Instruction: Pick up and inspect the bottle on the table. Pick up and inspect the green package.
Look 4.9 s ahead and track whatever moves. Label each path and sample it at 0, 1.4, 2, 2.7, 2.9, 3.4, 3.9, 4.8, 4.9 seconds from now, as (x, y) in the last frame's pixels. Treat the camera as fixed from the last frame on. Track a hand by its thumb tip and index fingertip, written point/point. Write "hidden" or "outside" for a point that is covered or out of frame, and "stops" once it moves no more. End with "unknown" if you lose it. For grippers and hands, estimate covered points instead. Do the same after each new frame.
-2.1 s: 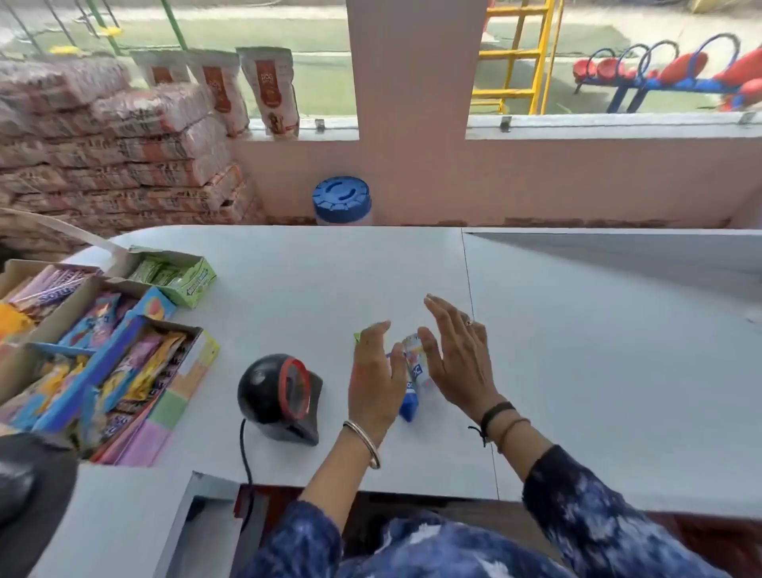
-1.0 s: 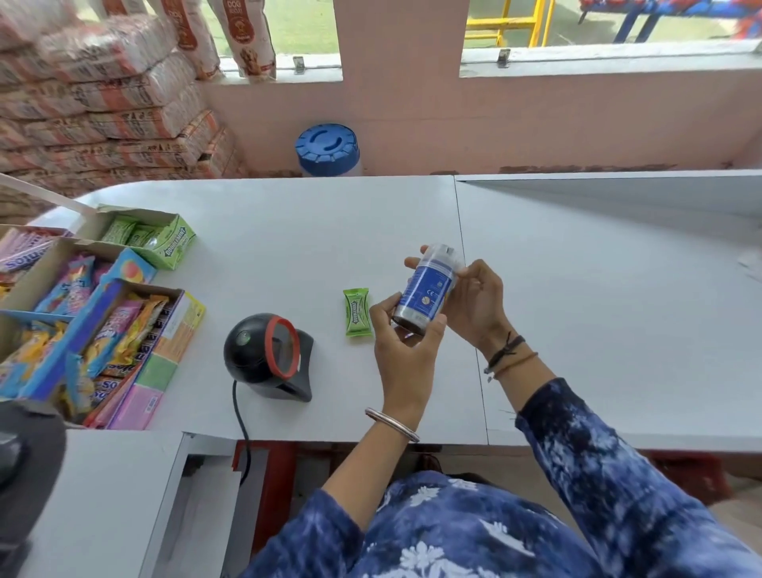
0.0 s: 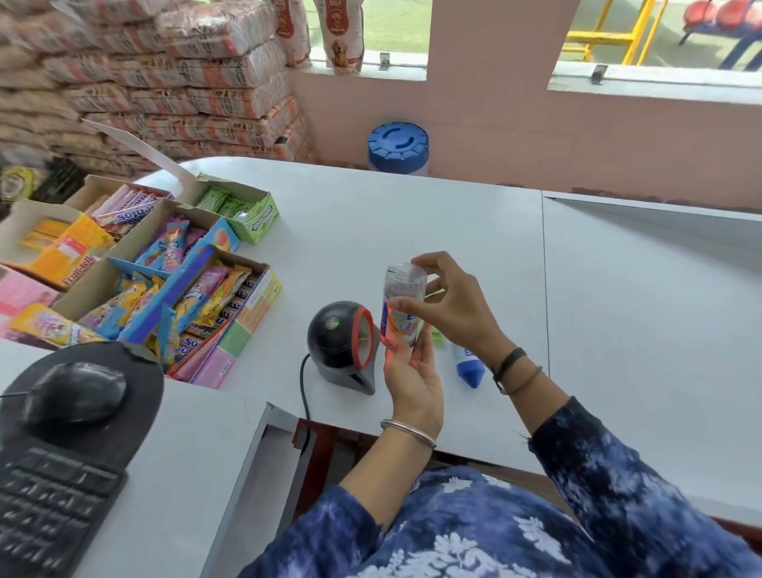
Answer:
clear bottle with blue and white label: (402, 305) (509, 264) stops
small bottle with blue cap: (468, 364) (506, 315) (401, 323) (512, 308) stops
small green packet: (437, 328) (437, 328) (434, 316) (432, 307) (441, 312) (477, 327) (480, 310) (468, 325) (476, 318)
left hand: (398, 328)/(404, 311) (506, 355)/(489, 332) (399, 349)/(408, 329) (434, 324)/(409, 315) (436, 326)/(428, 325) (456, 340)/(459, 328) (462, 310)/(461, 303) (459, 333)/(467, 319) (456, 334)/(468, 322)
right hand: (391, 300)/(414, 261) (498, 288)/(503, 285) (389, 317)/(403, 286) (497, 310)/(523, 290) (471, 316)/(487, 315) (482, 321)/(486, 307) (493, 320)/(492, 305) (485, 357)/(481, 346) (494, 362)/(480, 339)

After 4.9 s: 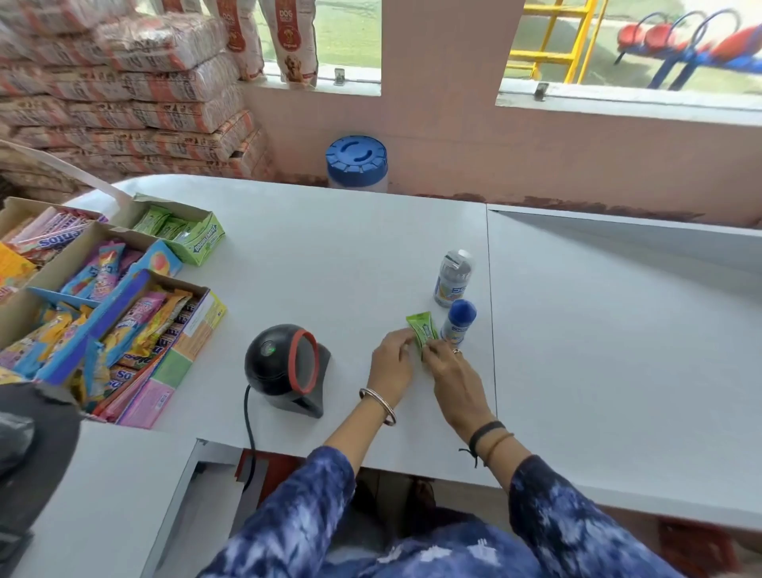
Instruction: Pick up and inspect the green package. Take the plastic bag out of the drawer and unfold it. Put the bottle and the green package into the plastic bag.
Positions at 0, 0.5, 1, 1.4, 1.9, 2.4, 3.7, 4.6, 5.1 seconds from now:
white plastic bag with red print: hidden outside outside outside outside (396, 277) (419, 154) (447, 178) (450, 194)
left hand: (403, 350)/(415, 337) (359, 432)/(373, 408) outside outside outside (377, 133)/(371, 135) (361, 185)/(360, 186) (417, 179)/(415, 186) (412, 188)/(421, 192)
right hand: (442, 375)/(428, 353) (406, 433)/(394, 405) outside outside outside (484, 155)/(489, 192) (496, 132)/(482, 136) (462, 218)/(474, 189) (449, 268)/(461, 241)

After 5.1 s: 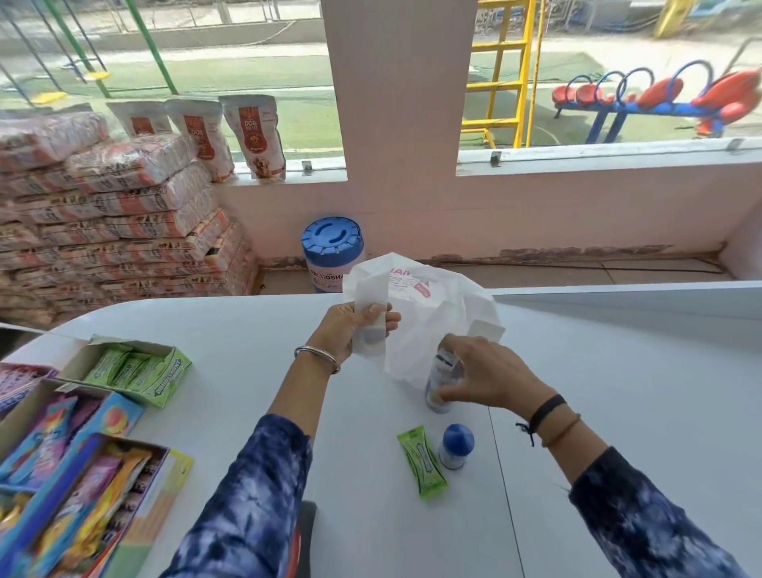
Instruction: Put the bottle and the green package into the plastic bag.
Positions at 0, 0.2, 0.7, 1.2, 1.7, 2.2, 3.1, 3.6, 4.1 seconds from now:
clear bottle with blue and white label: (443, 379) (424, 320) (411, 315) (411, 316) (411, 316) (411, 316) (411, 316) hidden hidden
small bottle with blue cap: (455, 446) (455, 446) (455, 446) (433, 374) (383, 336) (385, 346) (385, 346) hidden hidden
small green packet: (421, 460) (421, 460) (421, 460) (421, 460) (421, 460) (419, 428) (388, 326) hidden hidden
white plastic bag with red print: (423, 315) (415, 318) (406, 319) (407, 321) (408, 317) (412, 323) (409, 323) (400, 292) (400, 242)
left hand: (383, 308)/(393, 309) (375, 311)/(385, 314) (359, 316)/(368, 318) (360, 318)/(368, 319) (359, 321)/(369, 321) (361, 326)/(368, 327) (364, 327)/(370, 329) (359, 221)/(356, 237) (348, 130)/(345, 139)
right hand: (435, 393)/(444, 357) (416, 333)/(429, 297) (408, 332)/(418, 307) (433, 374)/(446, 359) (393, 352)/(398, 344) (412, 453)/(432, 445) (453, 330)/(484, 316) (440, 228)/(438, 237) (430, 91)/(441, 116)

